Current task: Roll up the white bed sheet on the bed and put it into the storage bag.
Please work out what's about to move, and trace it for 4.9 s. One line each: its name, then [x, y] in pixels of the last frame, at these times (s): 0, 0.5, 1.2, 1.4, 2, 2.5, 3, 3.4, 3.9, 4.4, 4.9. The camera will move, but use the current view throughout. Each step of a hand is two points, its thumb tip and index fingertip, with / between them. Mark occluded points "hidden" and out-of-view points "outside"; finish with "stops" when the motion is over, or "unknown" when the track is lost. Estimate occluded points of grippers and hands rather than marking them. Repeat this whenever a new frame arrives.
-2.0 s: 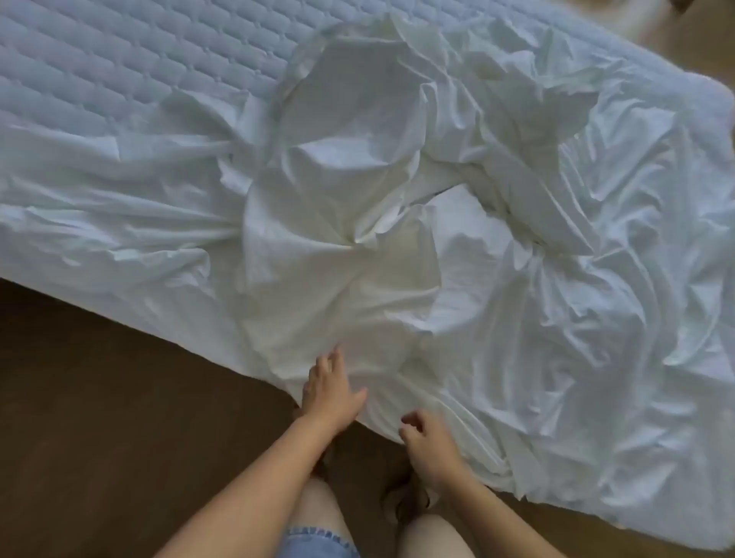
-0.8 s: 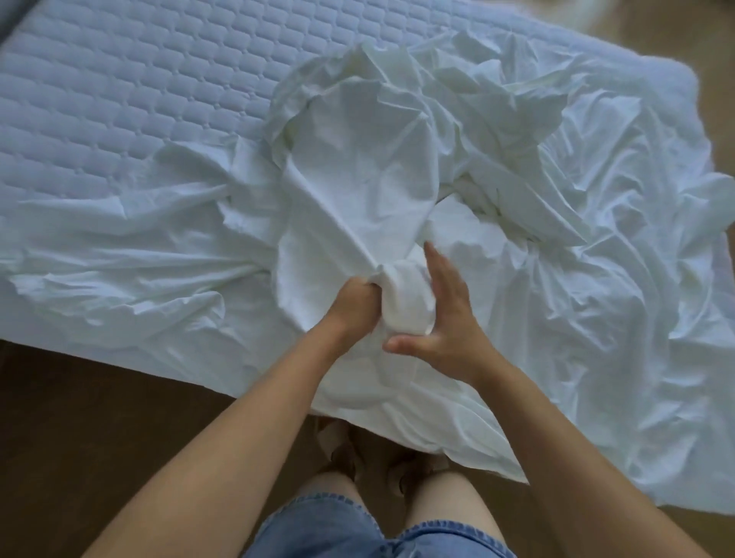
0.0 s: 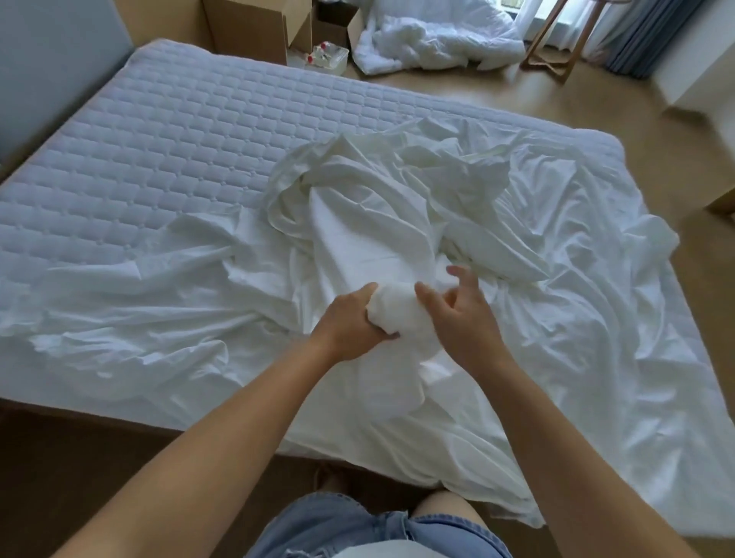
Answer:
white bed sheet with red lettering: [373, 265] [367, 270] [377, 292] [382, 300] [397, 306] [368, 321] [397, 320] [377, 331] [356, 337] [378, 331] [327, 304]
left hand: [395, 327]/[388, 298] [397, 363]/[366, 304] [395, 354]/[393, 348] [428, 366]/[402, 343] [397, 368]/[396, 327] [397, 408]/[392, 363] [403, 379]/[446, 324] [393, 428]/[400, 392] [356, 498]/[400, 390] [376, 403]/[386, 356] [330, 360]/[319, 344]
right hand: [412, 286]/[436, 268] [390, 351]/[393, 334] [407, 406]/[399, 308] [412, 375]/[414, 336] [451, 293]/[446, 287] [378, 415]/[392, 358] [438, 342]/[423, 356] [404, 478]/[373, 341] [410, 443]/[399, 416] [410, 378]/[418, 360] [354, 399]/[340, 324]

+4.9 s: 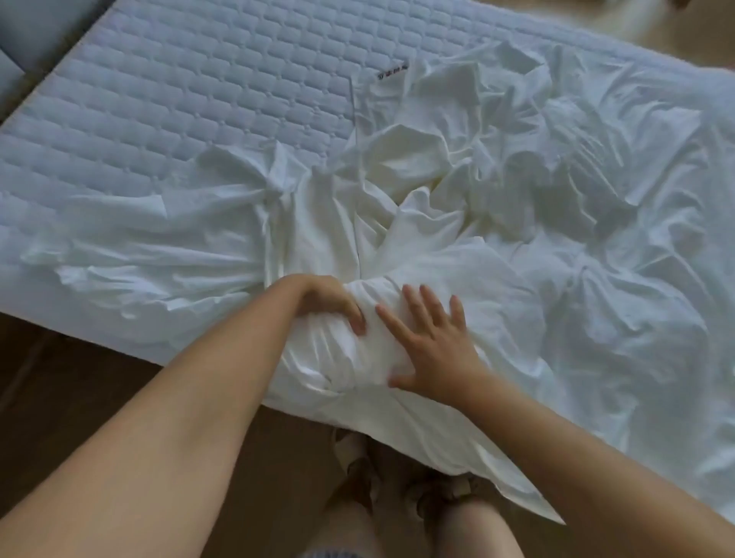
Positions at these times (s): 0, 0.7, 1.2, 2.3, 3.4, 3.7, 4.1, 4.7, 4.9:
white bed sheet with red lettering: [367, 270] [340, 257] [353, 217] [529, 373] [518, 440] [520, 446] [519, 429] [497, 377] [498, 354]
left hand: [367, 341]/[354, 314] [342, 312]/[348, 253] [351, 228]/[341, 187] [519, 409]/[525, 386] [522, 493]/[506, 456] outside/[508, 467] [506, 470]/[503, 413] [509, 442]/[509, 370] [491, 390]/[500, 324]
right hand: [390, 386]/[382, 298] [347, 281]/[356, 231] [355, 256]/[352, 199] [570, 443]/[554, 422] outside/[520, 482] [547, 479]/[522, 445] [543, 490]/[523, 451] [513, 403]/[499, 351] [510, 423]/[513, 362]

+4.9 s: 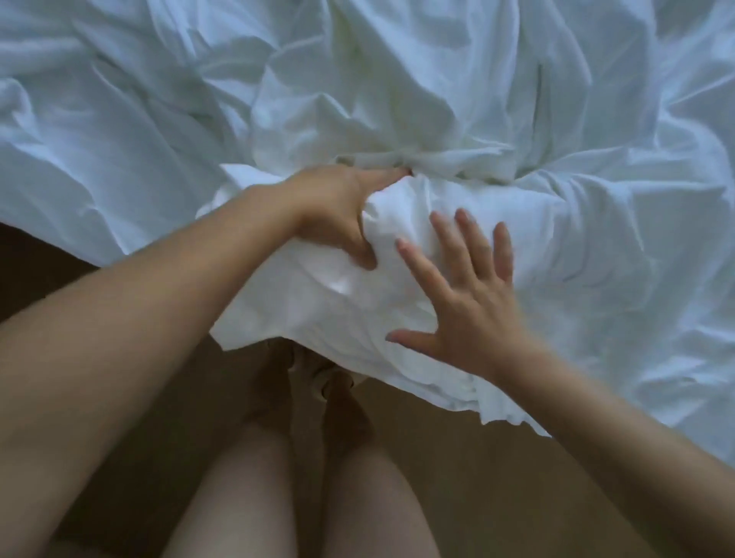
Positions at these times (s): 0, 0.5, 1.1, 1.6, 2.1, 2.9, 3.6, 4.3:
white bed sheet with red lettering: [396, 213] [384, 98] outside [311, 22] [191, 110] outside outside outside
left hand: [377, 265]/[415, 168] [362, 182]/[365, 63] [361, 9]/outside [252, 49]/outside [163, 117]/[189, 70] outside outside outside
right hand: [392, 312]/[410, 225] [364, 105]/[393, 21] [405, 36]/outside [345, 78]/outside [187, 163]/[226, 98] [283, 55]/outside outside/[495, 4] outside

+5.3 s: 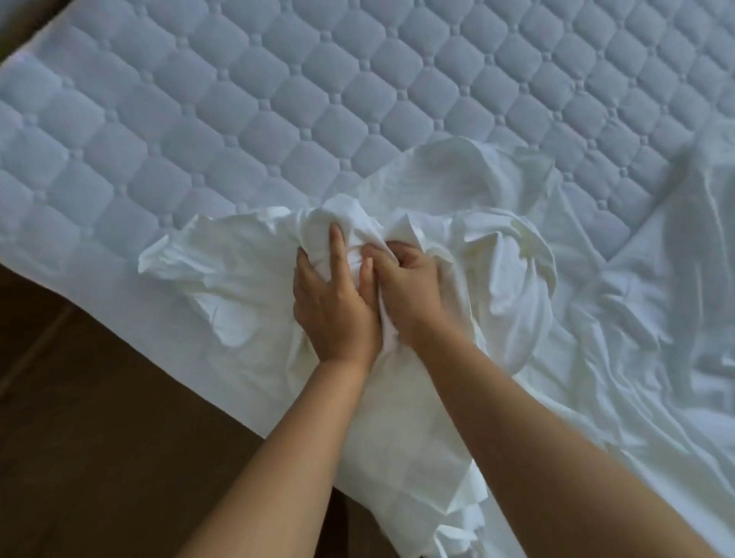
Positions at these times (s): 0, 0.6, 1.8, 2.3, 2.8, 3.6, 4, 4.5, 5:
white bed sheet with red lettering: [396, 282] [378, 312] [403, 300] [422, 299] [439, 272] [409, 251] [420, 258] [415, 261] [450, 278]
left hand: [368, 257]/[335, 230] [378, 292]/[295, 237] [386, 296]/[316, 240] [420, 242]/[366, 236] [395, 199]/[357, 198] [400, 216]/[290, 179] [422, 213]/[292, 184] [388, 210]/[282, 204] [489, 265]/[378, 182]
right hand: [370, 253]/[359, 262] [387, 293]/[397, 262] unknown

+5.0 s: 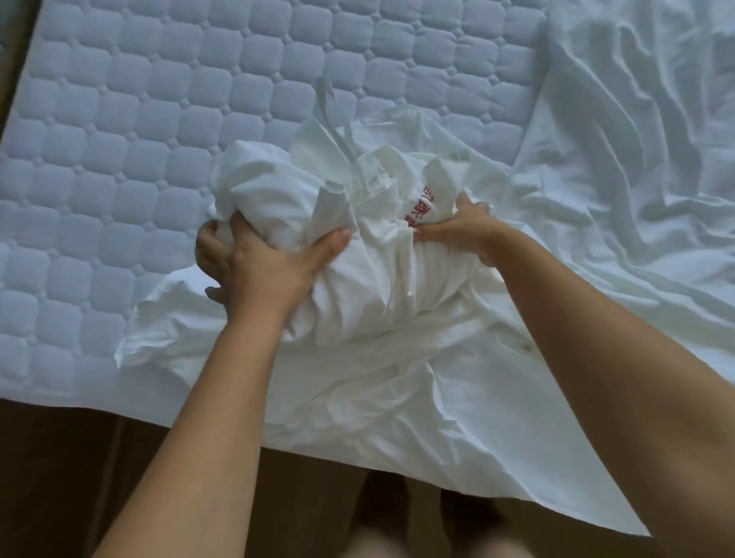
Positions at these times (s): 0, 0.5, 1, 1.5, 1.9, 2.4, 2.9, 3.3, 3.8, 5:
white bed sheet with red lettering: [350, 253] [389, 241] [371, 221] [363, 230] [366, 227] [344, 226] [306, 235] [289, 231] [284, 243] [436, 441]
left hand: [351, 232]/[246, 208] [428, 248]/[338, 212] [387, 230]/[331, 196] [357, 199]/[286, 182] [347, 203]/[283, 178] [339, 205]/[270, 184] [276, 238]/[251, 230] [258, 222]/[252, 228] [241, 235]/[253, 215] [421, 411]/[333, 291]
right hand: [391, 232]/[432, 196] [430, 237]/[453, 195] [399, 217]/[411, 188] [358, 177]/[417, 163] [365, 174]/[442, 167] [337, 187]/[374, 190] [257, 235]/[354, 196] [272, 209]/[326, 160] [276, 227]/[380, 196] [520, 460]/[606, 426]

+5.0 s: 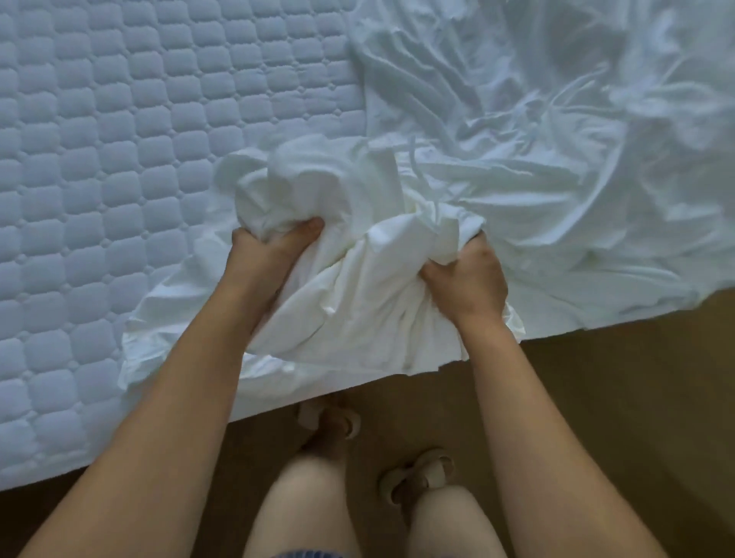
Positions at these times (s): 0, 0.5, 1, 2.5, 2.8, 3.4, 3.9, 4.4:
white bed sheet with red lettering: [362, 265] outside outside outside outside outside outside outside
left hand: [327, 211]/[272, 219] outside outside outside outside outside outside unknown
right hand: [402, 247]/[448, 226] outside outside outside outside outside outside unknown

